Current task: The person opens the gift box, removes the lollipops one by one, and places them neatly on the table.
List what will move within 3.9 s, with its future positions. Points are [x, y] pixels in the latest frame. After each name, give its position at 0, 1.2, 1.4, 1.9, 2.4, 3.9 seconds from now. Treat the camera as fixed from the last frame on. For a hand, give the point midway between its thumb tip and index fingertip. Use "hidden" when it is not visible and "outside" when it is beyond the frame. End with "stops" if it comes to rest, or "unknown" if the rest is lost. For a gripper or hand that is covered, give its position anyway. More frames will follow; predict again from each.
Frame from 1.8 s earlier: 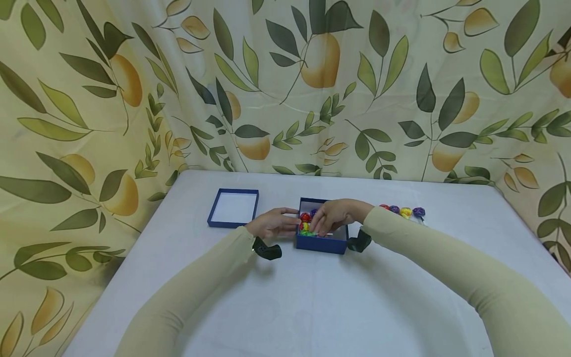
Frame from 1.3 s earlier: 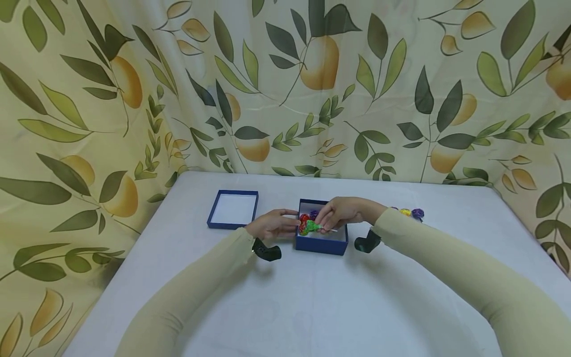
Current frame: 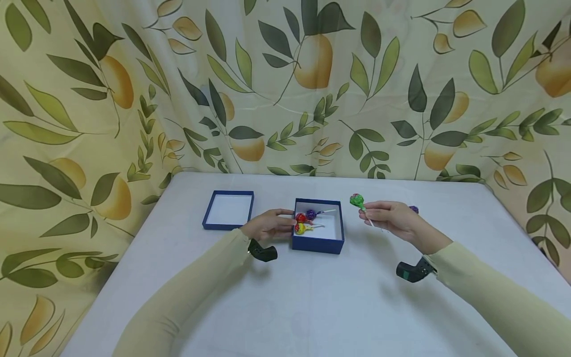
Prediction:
green lollipop: [359, 202] [382, 234] [380, 236] stops
right hand: [371, 209] [396, 240] [393, 242] [388, 245] [387, 242] [397, 241]

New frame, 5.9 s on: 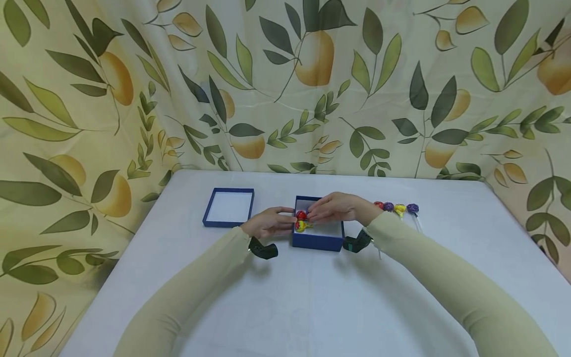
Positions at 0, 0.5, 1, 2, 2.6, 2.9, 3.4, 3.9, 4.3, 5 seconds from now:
yellow lollipop: [302, 226] [302, 226] [301, 226] [301, 231] [300, 232] [300, 231] [306, 224] [315, 213] [318, 201] [337, 189]
right hand: [321, 210] [317, 217] [316, 220] [315, 231] [316, 231] [317, 231] [321, 226] [329, 219] [333, 207] [349, 196]

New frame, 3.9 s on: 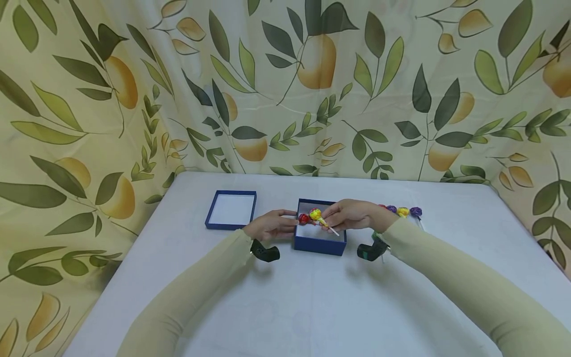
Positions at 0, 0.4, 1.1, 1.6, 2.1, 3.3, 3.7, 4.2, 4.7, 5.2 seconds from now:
yellow lollipop: [317, 216] [320, 204] [339, 192] [365, 198] [389, 209] [395, 233] [392, 234] [393, 237] stops
right hand: [331, 221] [335, 210] [351, 199] [376, 206] [402, 217] [407, 240] [404, 243] [405, 247] [408, 248] [416, 243]

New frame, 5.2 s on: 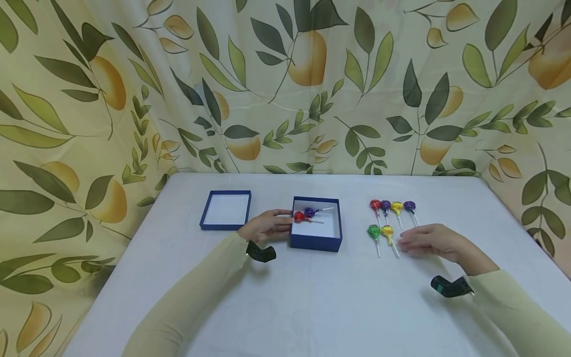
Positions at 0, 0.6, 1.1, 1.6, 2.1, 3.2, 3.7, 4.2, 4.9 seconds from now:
right hand: [410, 237] [405, 212] [366, 201] [331, 201] [318, 207] [319, 214] [318, 217] [316, 219] [312, 225]

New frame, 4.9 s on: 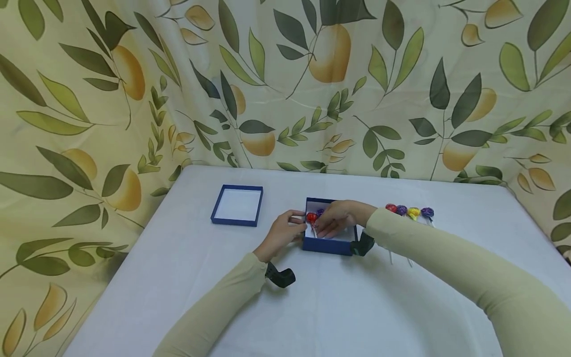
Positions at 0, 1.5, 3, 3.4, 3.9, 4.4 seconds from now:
red lollipop: [311, 218] [323, 201] [365, 210] [377, 215] [397, 217] [420, 226]
right hand: [325, 226] [332, 214] [375, 224] [386, 229] [406, 233] [428, 241]

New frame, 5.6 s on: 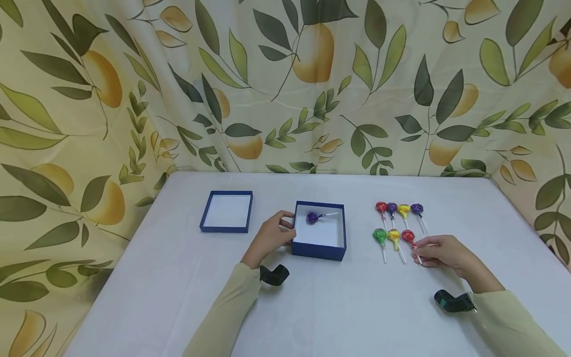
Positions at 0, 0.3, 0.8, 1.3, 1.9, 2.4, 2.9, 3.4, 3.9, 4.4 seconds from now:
purple lollipop: [312, 218] [312, 218] [312, 218] [312, 218] [312, 218] [312, 218] [311, 218] [306, 217] [301, 221] [300, 221]
right hand: [422, 250] [422, 251] [427, 250] [428, 231] [365, 213] [328, 212] [327, 217] [322, 223] [320, 215] [318, 219]

